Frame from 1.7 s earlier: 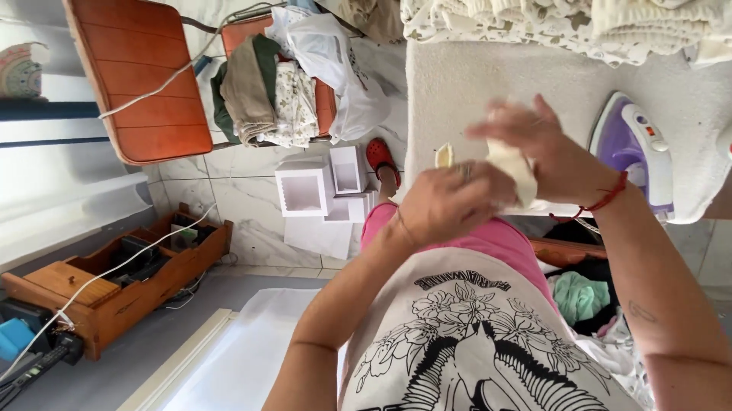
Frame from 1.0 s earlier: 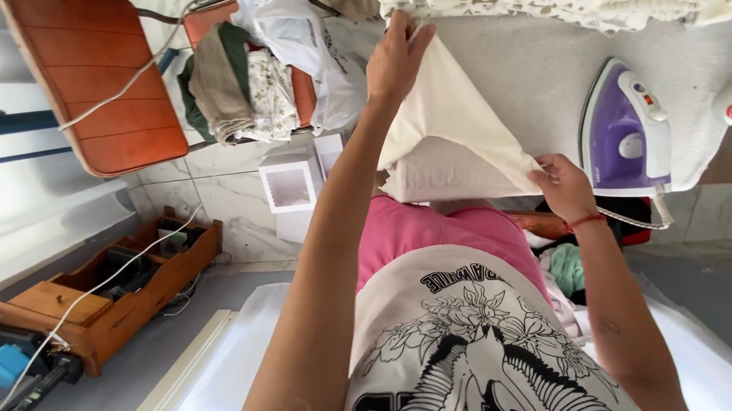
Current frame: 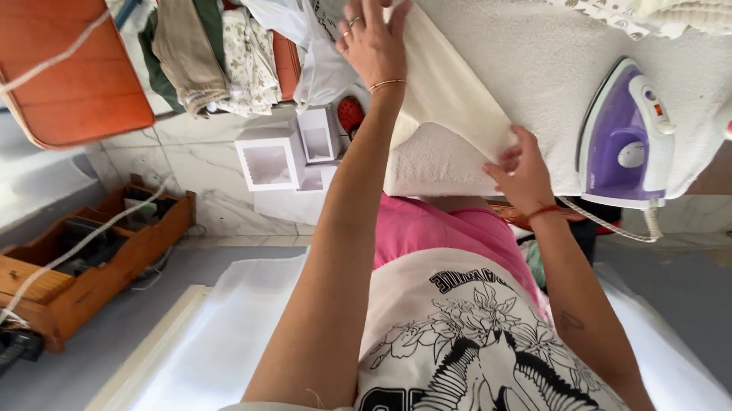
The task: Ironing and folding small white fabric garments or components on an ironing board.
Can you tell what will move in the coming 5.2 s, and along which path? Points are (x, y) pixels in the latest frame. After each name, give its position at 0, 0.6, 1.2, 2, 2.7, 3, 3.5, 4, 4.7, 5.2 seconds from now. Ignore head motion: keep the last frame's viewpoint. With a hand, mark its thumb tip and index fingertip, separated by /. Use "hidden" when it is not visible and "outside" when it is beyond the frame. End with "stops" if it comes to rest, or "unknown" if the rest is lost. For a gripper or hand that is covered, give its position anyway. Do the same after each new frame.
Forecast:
cream baby pants: (440, 82) (416, 71) (405, 79) (369, 101) (413, 103) (484, 153) (541, 210) (461, 147) (449, 153) (453, 151)
purple and white iron: (627, 137) (552, 169) (473, 127) (422, 83) (605, 141) (617, 133) stops
left hand: (411, 11)/(387, 11) (447, 90)/(468, 73) (359, 82)/(377, 96) (338, 121)/(343, 134) (370, 99)/(379, 94) (456, 190)/(461, 167) (471, 235)/(477, 125) (369, 132)/(362, 124) (344, 141)/(360, 156) (347, 137)/(355, 144)
right hand: (495, 166)/(521, 133) (547, 177)/(568, 149) (458, 134)/(473, 96) (419, 94)/(419, 58) (605, 129)/(650, 96) (535, 202)/(568, 108) (562, 240)/(619, 180) (530, 164)/(546, 143) (472, 173)/(481, 142) (444, 185)/(457, 179)

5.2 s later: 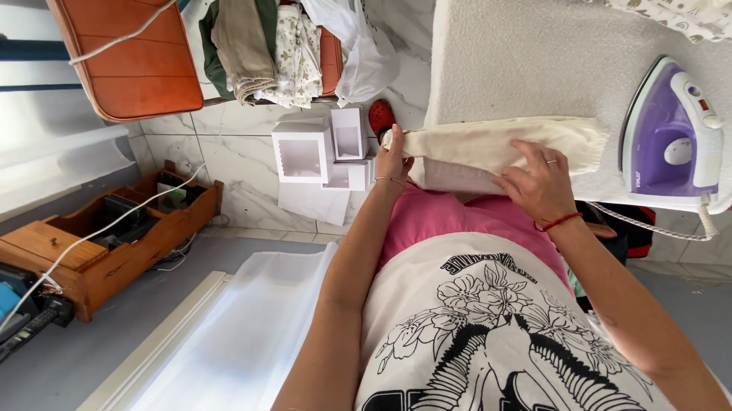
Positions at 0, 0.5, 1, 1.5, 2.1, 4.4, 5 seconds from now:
cream baby pants: (503, 144) (515, 144) (511, 142) (542, 131) (556, 144) hidden hidden
khaki garment: (244, 50) (244, 50) (244, 50) (244, 50) (244, 50) (229, 20) (187, 17)
left hand: (398, 125)/(401, 134) (400, 143)/(381, 138) (394, 144)/(392, 148) (469, 156)/(456, 146) (522, 158)/(532, 138) (260, 108)/(229, 63) (184, 51)/(196, 62)
right hand: (493, 175)/(506, 170) (448, 147)/(440, 134) (450, 150)/(441, 131) (531, 160)/(524, 119) (577, 150)/(589, 133) (374, 74)/(391, 36) (294, 83)/(285, 60)

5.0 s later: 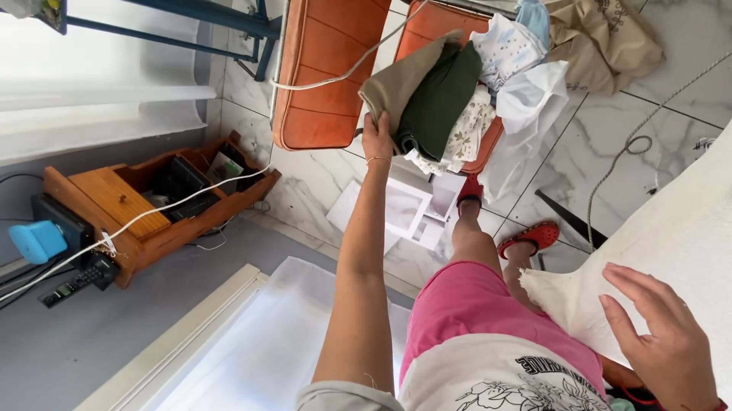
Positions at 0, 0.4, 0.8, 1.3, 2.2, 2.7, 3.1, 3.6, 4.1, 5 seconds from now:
khaki garment: (400, 82) (424, 87) (388, 65) (427, 77) (486, 160) (487, 212) (501, 222) (439, 213) (285, 156) (318, 138)
dark green garment: (440, 100) (440, 100) (442, 87) (468, 76) (523, 132) (585, 215) (608, 217) (474, 185) (317, 96) (289, 116)
dark green garment: (398, 102) (398, 102) (398, 102) (398, 102) (398, 102) (398, 102) (398, 102) (398, 102) (398, 102) (415, 89)
left hand: (383, 114)/(382, 122) (410, 151)/(427, 125) (369, 86)/(371, 80) (435, 114)/(444, 101) (513, 156)/(502, 148) (502, 206)/(499, 216) (491, 213)/(491, 197) (450, 213)/(441, 187) (238, 100)/(227, 62) (397, 92)/(393, 91)
right hand: (605, 298)/(605, 272) (573, 297)/(572, 268) (573, 297)/(570, 271) (545, 296)/(541, 268) (487, 198)/(539, 118) (650, 218)/(670, 250) (637, 247)/(695, 248) (473, 265)/(475, 259) (499, 266)/(503, 239) (495, 268)/(496, 250)

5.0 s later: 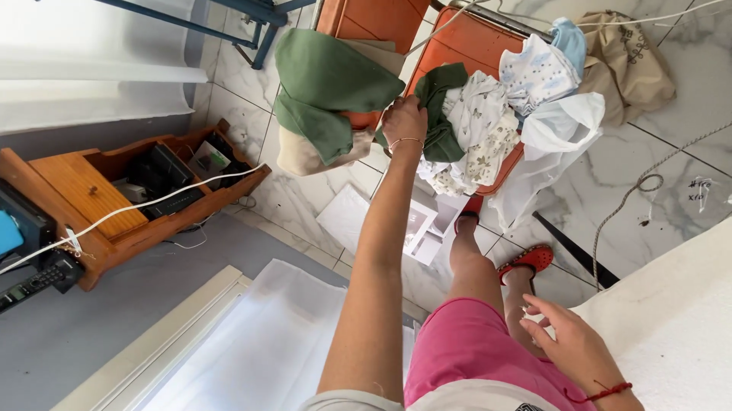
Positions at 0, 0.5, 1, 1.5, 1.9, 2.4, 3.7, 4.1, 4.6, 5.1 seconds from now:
dark green garment: (437, 108) (347, 97) (339, 76) stops
white printed baby pants: (480, 108) (480, 108) (480, 108) (511, 130) (673, 323) outside outside outside outside outside
left hand: (421, 111)/(417, 110) (261, 148)/(263, 152) (452, 129)/(453, 118) (504, 166)/(499, 137) (666, 387)/(660, 339) outside outside outside outside outside
right hand: (525, 322)/(523, 299) (527, 322)/(524, 296) (530, 325)/(527, 301) (552, 328)/(552, 298) (669, 349)/(655, 300) outside outside outside outside outside

